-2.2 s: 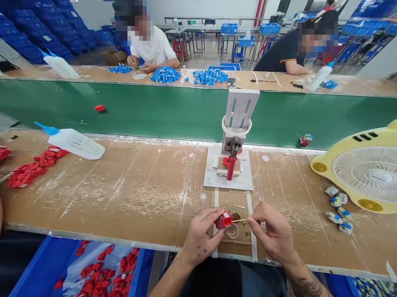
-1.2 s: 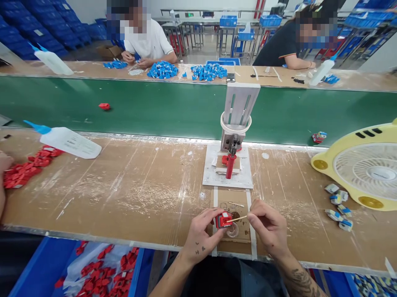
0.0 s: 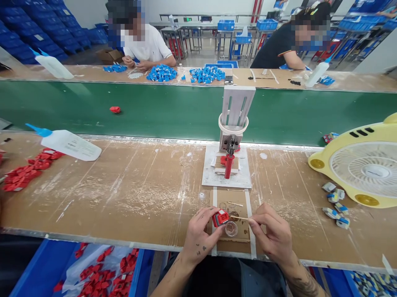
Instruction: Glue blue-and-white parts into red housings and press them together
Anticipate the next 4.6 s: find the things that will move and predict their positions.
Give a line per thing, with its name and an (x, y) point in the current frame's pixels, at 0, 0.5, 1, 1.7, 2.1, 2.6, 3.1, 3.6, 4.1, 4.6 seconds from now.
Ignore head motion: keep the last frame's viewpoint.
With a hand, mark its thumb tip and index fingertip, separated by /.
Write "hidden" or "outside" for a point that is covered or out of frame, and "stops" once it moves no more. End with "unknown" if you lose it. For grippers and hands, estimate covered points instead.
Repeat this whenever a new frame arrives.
red plastic housing: (221, 218) (211, 213) (233, 224) (239, 219) (239, 215) (239, 220) (241, 211) (223, 190) (218, 161) (227, 160)
blue-and-white part: (331, 214) (313, 210) (297, 208) (260, 222) (258, 216) (254, 222) (247, 202) hidden hidden hidden
thin wooden glue stick: (240, 218) (233, 225) stops
red press lever handle: (228, 167) (228, 167) (228, 167) (228, 167) (228, 167) (228, 167) (228, 167) (228, 167) (243, 151) (239, 176)
left hand: (219, 221)/(222, 211) (214, 216)/(212, 206) (233, 232)/(234, 214) (244, 230)/(243, 211) (236, 219)/(239, 216) (242, 228)/(244, 217) (242, 213)/(237, 206) (220, 197)/(221, 186) (215, 166)/(217, 160) (226, 166)/(228, 158)
right hand: (252, 218)/(250, 228) (296, 200)/(294, 201) (293, 210)/(280, 198) (254, 228)/(248, 215) (252, 214)/(241, 209) (246, 210)/(246, 218) (242, 216)/(238, 194) (231, 186)/(232, 179) (239, 136)/(248, 166) (233, 175)/(238, 187)

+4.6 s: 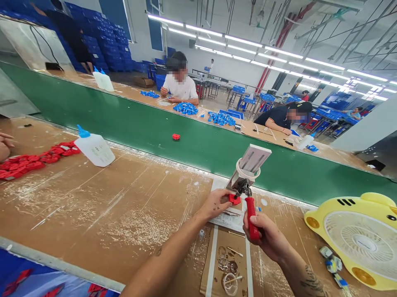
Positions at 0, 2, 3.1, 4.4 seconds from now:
red plastic housing: (176, 137) (195, 140) (241, 247) (253, 259)
thin wooden glue stick: (234, 280) hidden (241, 275) (245, 261)
red press lever handle: (252, 219) (239, 206) stops
left hand: (232, 204)/(235, 196) (198, 143)/(195, 141) (221, 259)/(222, 243) (233, 275)/(234, 259)

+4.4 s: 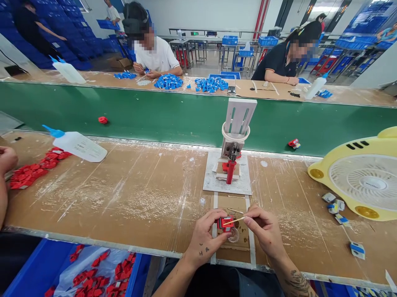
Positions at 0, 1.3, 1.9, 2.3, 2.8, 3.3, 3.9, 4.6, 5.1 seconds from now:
red plastic housing: (226, 224) (223, 220) (218, 219) (223, 222) (227, 228) (224, 226) (215, 215) (231, 229) (237, 223)
blue-and-white part: (357, 250) (357, 250) (357, 250) (357, 250) (357, 250) (357, 250) (357, 250) (345, 236) (271, 225)
thin wooden glue stick: (236, 220) (240, 225) (237, 234) (246, 224) (237, 222) (239, 222) (237, 232) hidden hidden
left hand: (230, 230)/(230, 218) (224, 224)/(228, 214) (222, 225)/(219, 212) (228, 229)/(224, 217) (232, 236)/(229, 223) (229, 231)/(226, 219) (216, 219)/(214, 209) (234, 234)/(229, 214) (241, 237)/(235, 212)
right hand: (245, 217)/(241, 223) (250, 219)/(256, 233) (242, 231)/(246, 242) (255, 216)/(261, 229) (245, 215)/(250, 228) (251, 220)/(252, 232) (239, 227)/(247, 239) (330, 233)/(324, 226) (270, 230)/(261, 213)

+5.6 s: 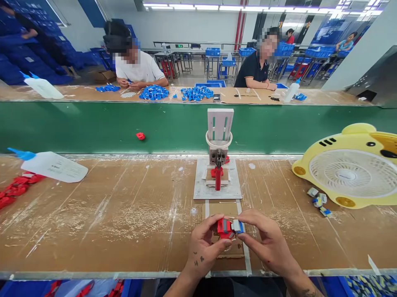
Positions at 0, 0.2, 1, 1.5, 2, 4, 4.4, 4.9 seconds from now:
red plastic housing: (215, 172) (215, 172) (215, 172) (215, 172) (225, 179) (265, 147) stops
red plastic housing: (225, 229) (227, 231) (216, 213) (190, 182) (206, 178) (212, 174) stops
red plastic housing: (141, 136) (141, 136) (141, 136) (141, 136) (141, 136) (161, 179) (195, 235) (204, 236)
red press lever handle: (218, 179) (218, 179) (218, 179) (221, 190) (223, 167) (217, 180) stops
left hand: (228, 241)/(223, 217) (232, 243)/(227, 219) (220, 221)/(218, 205) (199, 183)/(198, 174) (216, 180)/(218, 171) (172, 174)/(170, 172) (200, 240)/(198, 225) (210, 242)/(210, 224)
right hand: (237, 232)/(233, 222) (238, 232)/(232, 226) (224, 205)/(220, 213) (211, 190)/(221, 195) (218, 159)/(223, 185) unknown

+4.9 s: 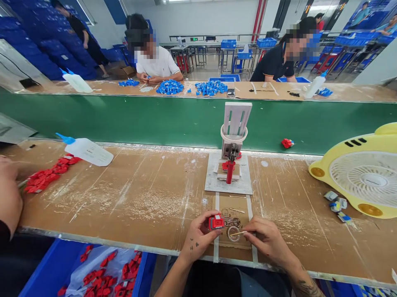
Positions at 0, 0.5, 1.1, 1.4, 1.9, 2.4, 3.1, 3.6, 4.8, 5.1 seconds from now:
red plastic housing: (216, 222) (216, 219) (224, 225) (226, 229) (223, 226) (222, 224) (217, 220) (226, 227) hidden hidden
thin wooden glue stick: (238, 233) (246, 228) (244, 229) (235, 230) (239, 228) (243, 228) (240, 232) (234, 225) (235, 230) (235, 230)
left hand: (219, 230)/(220, 214) (219, 227)/(219, 213) (225, 234)/(226, 218) (228, 238)/(230, 221) (224, 231)/(228, 218) (222, 230)/(226, 217) (217, 227)/(220, 213) (227, 234)/(230, 219) unknown
right hand: (243, 231)/(241, 234) (253, 225)/(252, 233) (254, 224)/(252, 233) (244, 225)/(243, 234) (246, 220)/(254, 236) (252, 223)/(259, 239) (247, 224)/(255, 239) (242, 217)/(248, 231) (297, 202)/(301, 208) (333, 207)/(339, 215)

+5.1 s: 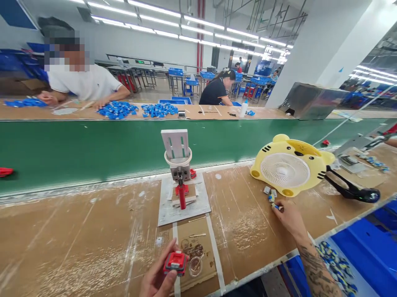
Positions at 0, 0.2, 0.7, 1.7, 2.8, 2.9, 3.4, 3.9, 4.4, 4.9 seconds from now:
red plastic housing: hidden (186, 248) (195, 244) (188, 247) (194, 240) (187, 237) (159, 212) (177, 192) (184, 191) (183, 191)
blue-and-white part: (277, 206) (250, 218) (197, 245) (196, 243) (181, 237) hidden hidden hidden hidden hidden
red press lever handle: (182, 197) (182, 197) (182, 197) (182, 197) (182, 197) (182, 197) (182, 197) (182, 183) (189, 205) (192, 207)
right hand: (269, 201)/(274, 206) (248, 217)/(246, 211) (206, 246)/(202, 234) (202, 246)/(199, 237) (190, 240)/(185, 232) (182, 238)/(180, 238) (178, 206)/(187, 198) (168, 173)/(188, 193) (175, 209)/(190, 217) (177, 212)/(190, 215)

